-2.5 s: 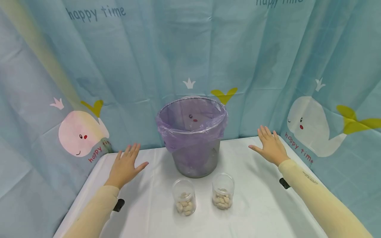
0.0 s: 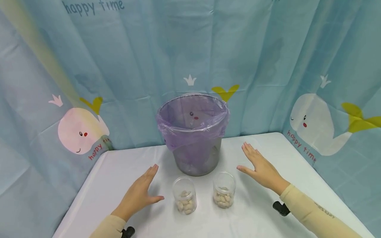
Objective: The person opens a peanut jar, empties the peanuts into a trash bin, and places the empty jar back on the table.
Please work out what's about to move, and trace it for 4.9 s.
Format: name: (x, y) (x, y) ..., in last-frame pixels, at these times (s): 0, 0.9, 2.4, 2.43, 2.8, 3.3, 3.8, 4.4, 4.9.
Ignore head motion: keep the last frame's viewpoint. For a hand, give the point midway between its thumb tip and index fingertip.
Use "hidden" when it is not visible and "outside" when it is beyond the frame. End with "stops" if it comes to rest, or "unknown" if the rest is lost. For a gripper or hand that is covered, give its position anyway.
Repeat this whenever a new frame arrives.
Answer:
left hand: (156, 183) (163, 193) (172, 198) (172, 198) (175, 199) (177, 198) (180, 199) stops
right hand: (238, 158) (223, 168) (192, 183) (192, 183) (187, 185) (181, 186) (180, 186) (178, 187) (178, 188)

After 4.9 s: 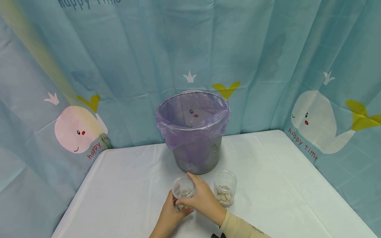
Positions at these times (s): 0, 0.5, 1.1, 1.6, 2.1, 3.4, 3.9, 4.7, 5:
clear plastic peanut jar: (185, 195) (185, 193) (186, 187) (188, 182) (188, 180) stops
clear plastic jar lid: (184, 187) (185, 186) (188, 180) (192, 175) (196, 172) (200, 171) stops
left hand: (182, 198) (182, 197) (181, 192) (182, 188) (182, 185) stops
right hand: (178, 188) (179, 187) (182, 181) (187, 176) (191, 172) (193, 172) (193, 172) (197, 169) (195, 172)

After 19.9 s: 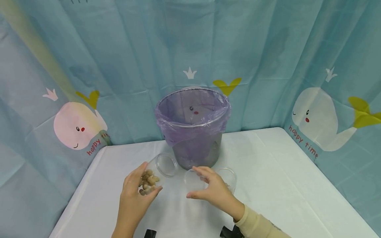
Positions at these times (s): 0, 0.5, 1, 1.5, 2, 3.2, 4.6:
clear plastic peanut jar: (158, 174) (152, 172) (151, 172) (151, 173) (151, 174) (153, 174) (153, 154)
clear plastic jar lid: (195, 180) (192, 185) (191, 188) (191, 189) (189, 191) (188, 195) (188, 197)
left hand: (148, 178) (142, 177) (141, 177) (141, 178) (141, 179) (143, 179) (143, 157)
right hand: (185, 182) (181, 186) (182, 188) (182, 191) (181, 193) (181, 197) (177, 189)

